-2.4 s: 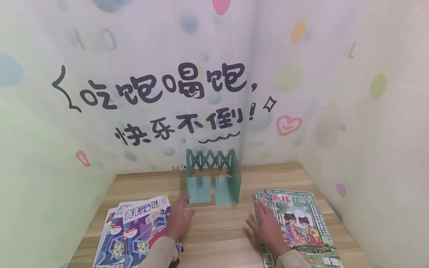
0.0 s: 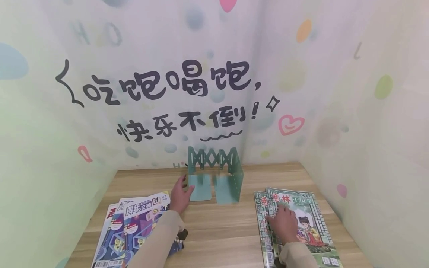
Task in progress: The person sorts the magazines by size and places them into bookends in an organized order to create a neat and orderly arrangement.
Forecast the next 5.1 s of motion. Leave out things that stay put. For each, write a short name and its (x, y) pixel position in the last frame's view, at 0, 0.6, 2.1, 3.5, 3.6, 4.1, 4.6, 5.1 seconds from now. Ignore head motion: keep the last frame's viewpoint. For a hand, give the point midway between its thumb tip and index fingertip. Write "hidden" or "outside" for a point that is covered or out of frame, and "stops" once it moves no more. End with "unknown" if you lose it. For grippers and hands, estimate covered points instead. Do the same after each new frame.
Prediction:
green illustrated magazine: (302, 226) (305, 225) (304, 217) (287, 201) (286, 200) (283, 195) (272, 206) (261, 207)
right hand: (273, 212) (272, 218) (282, 210) (282, 200) (282, 199) (287, 203) (282, 214) (275, 218)

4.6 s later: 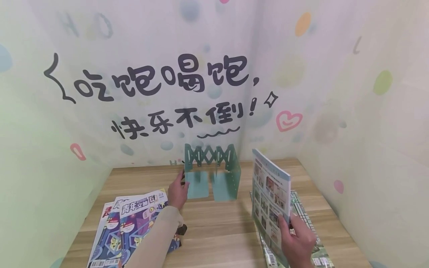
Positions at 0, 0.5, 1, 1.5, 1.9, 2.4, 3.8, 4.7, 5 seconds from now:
green illustrated magazine: (270, 205) (259, 206) (249, 194) (241, 185) (236, 179) (233, 175) (225, 168) stops
right hand: (281, 213) (273, 217) (262, 206) (252, 196) (244, 190) (239, 185) (227, 181) (226, 188) (234, 195)

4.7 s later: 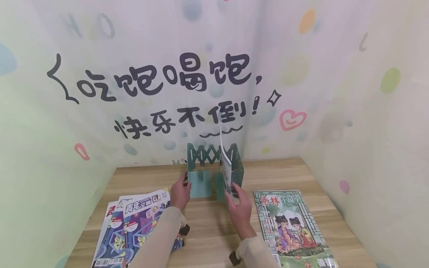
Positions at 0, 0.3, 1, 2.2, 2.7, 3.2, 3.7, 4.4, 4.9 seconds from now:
green illustrated magazine: (292, 228) (292, 228) (292, 228) (292, 228) (293, 226) (295, 225) (297, 226) (295, 223) (291, 217)
right hand: (229, 188) (237, 195) (260, 203) (264, 212) (267, 213) (267, 211) (268, 211) (267, 208) (268, 206)

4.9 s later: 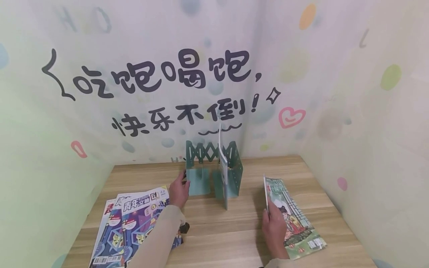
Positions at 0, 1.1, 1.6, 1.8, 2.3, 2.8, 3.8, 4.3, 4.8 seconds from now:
green illustrated magazine: (290, 216) (277, 202) (272, 193) (272, 192) (270, 196) (267, 196) (257, 200) (251, 196) (245, 194)
right hand: (267, 204) (271, 203) (272, 202) (272, 201) (275, 199) (275, 201) (267, 207) (260, 204) (253, 199)

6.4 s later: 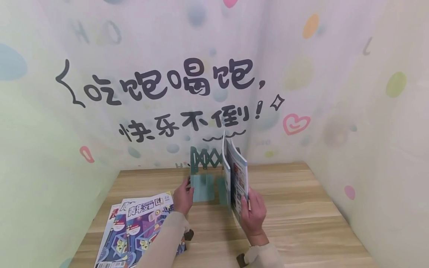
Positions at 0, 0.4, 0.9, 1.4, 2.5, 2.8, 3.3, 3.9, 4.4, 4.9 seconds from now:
green illustrated magazine: (237, 184) (238, 183) (239, 185) (238, 183) (237, 176) (237, 174) (234, 174) (221, 174) stops
right hand: (245, 192) (245, 193) (245, 195) (244, 194) (239, 188) (239, 186) (236, 188) (241, 188) (245, 177) (241, 171)

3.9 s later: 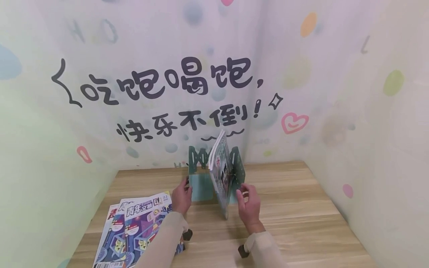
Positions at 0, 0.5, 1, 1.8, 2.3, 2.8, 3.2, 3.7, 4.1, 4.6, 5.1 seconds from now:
left hand: (190, 180) (190, 180) (190, 180) (190, 181) (189, 183) (189, 186) (183, 190) (171, 198) (158, 205) (136, 215) (133, 218)
right hand: (239, 187) (243, 176) (240, 170) stops

